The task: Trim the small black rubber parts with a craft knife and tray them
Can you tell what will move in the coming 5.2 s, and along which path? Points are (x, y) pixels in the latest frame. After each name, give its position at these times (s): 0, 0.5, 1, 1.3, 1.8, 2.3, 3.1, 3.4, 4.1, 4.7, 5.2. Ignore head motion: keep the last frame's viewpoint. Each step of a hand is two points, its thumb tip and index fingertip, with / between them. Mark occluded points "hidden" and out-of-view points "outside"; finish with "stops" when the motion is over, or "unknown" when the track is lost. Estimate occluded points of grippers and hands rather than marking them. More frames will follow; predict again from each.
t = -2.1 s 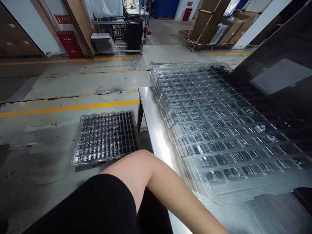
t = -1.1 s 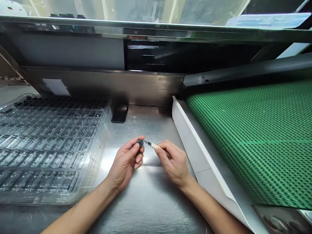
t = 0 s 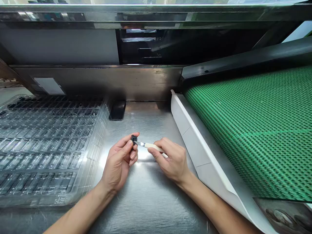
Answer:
craft knife with cream handle: (152, 147) (151, 148) (157, 142) (156, 148) (154, 146) (157, 141) (155, 140) (154, 145) (149, 164) (154, 163) (151, 147)
small black rubber part: (134, 139) (134, 140) (135, 139) (145, 148) (144, 147) (140, 144) (132, 143) (132, 143) (136, 147) hidden hidden
small black rubber part: hidden hidden hidden hidden hidden hidden (133, 151) (136, 151) (141, 152) (146, 149) (136, 142)
left hand: (133, 140)/(137, 133) (132, 140)/(137, 133) (133, 140)/(140, 134) (145, 149)/(150, 145) (144, 147)/(149, 143) (139, 144)/(144, 140) (134, 141)/(137, 141) (132, 141)/(137, 142) (135, 144)/(140, 144) (146, 149)/(148, 143) (133, 140)/(139, 136)
right hand: (151, 146)/(155, 150) (151, 145)/(155, 150) (155, 142)/(156, 148) (148, 148)/(149, 152) (147, 148)/(147, 151) (153, 146)/(153, 152) (154, 141)/(148, 145) (146, 150)/(146, 149) (147, 155)/(139, 151) (149, 153)/(146, 153) (152, 146)/(151, 151)

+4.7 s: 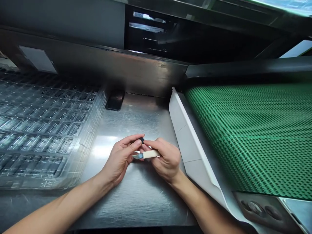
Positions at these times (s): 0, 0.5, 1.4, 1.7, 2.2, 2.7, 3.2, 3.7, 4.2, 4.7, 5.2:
craft knife with cream handle: (149, 155) (147, 139) (146, 140) (147, 140) (148, 140) (147, 141) (146, 143) (148, 141) (156, 140) (154, 145) (143, 144)
small black rubber part: (142, 140) (132, 133) (131, 133) (130, 133) (130, 133) (130, 134) (129, 134) (129, 135) (120, 138) (106, 141) (53, 103)
left hand: (143, 141)/(144, 135) (129, 130)/(137, 127) (127, 129)/(135, 127) (127, 129)/(136, 127) (128, 129)/(135, 128) (129, 130)/(135, 129) (127, 130)/(134, 130) (128, 132)/(135, 131) (136, 136)/(135, 134) (122, 133)/(126, 142) (26, 81)/(23, 86)
right hand: (144, 145)/(142, 144) (149, 139)/(147, 143) (148, 140)/(148, 142) (148, 140)/(148, 142) (148, 140)/(148, 143) (147, 142)/(148, 143) (147, 142)/(148, 144) (148, 141)/(148, 142) (157, 140)/(154, 142) (153, 148)/(151, 150) (145, 147)/(144, 149)

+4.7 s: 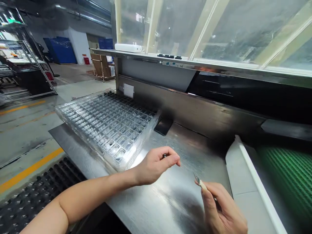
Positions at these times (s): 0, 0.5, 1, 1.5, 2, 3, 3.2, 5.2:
craft knife with cream handle: (203, 187) (188, 178) (186, 177) (186, 177) (187, 178) (176, 174) (173, 170) (205, 174)
small black rubber part: (164, 156) (131, 115) (119, 100) hidden hidden hidden hidden hidden
left hand: (182, 157)/(178, 165) (122, 99)/(119, 101) (123, 102)/(121, 101) (131, 97)/(133, 97) (161, 127)/(172, 122) (210, 119)/(217, 116) outside unknown
right hand: (202, 188)/(197, 189) (191, 182)/(187, 185) (188, 180)/(185, 184) (192, 178)/(185, 184) (194, 180)/(185, 185) (174, 171)/(180, 180) (171, 169)/(177, 174) (206, 177)/(194, 174)

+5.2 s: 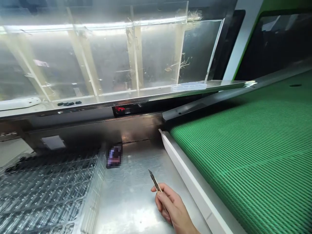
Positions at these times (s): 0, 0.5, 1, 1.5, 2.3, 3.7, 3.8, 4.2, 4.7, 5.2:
craft knife with cream handle: (156, 185) (153, 191) (154, 195) (157, 191) (159, 185) (159, 188) stops
right hand: (157, 190)/(152, 191) (154, 195)/(151, 194) (153, 197)/(150, 193) (154, 190)/(150, 185) (158, 189)/(154, 188) (161, 187)/(156, 193) (161, 186)/(157, 195) (161, 189)/(156, 190) stops

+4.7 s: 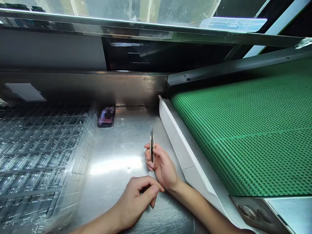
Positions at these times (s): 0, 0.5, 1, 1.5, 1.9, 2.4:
right hand: (153, 148)/(147, 147) (153, 148)/(147, 147) (154, 145)/(146, 147) (155, 144)/(146, 147) (155, 144)/(145, 146) (155, 144)/(151, 134)

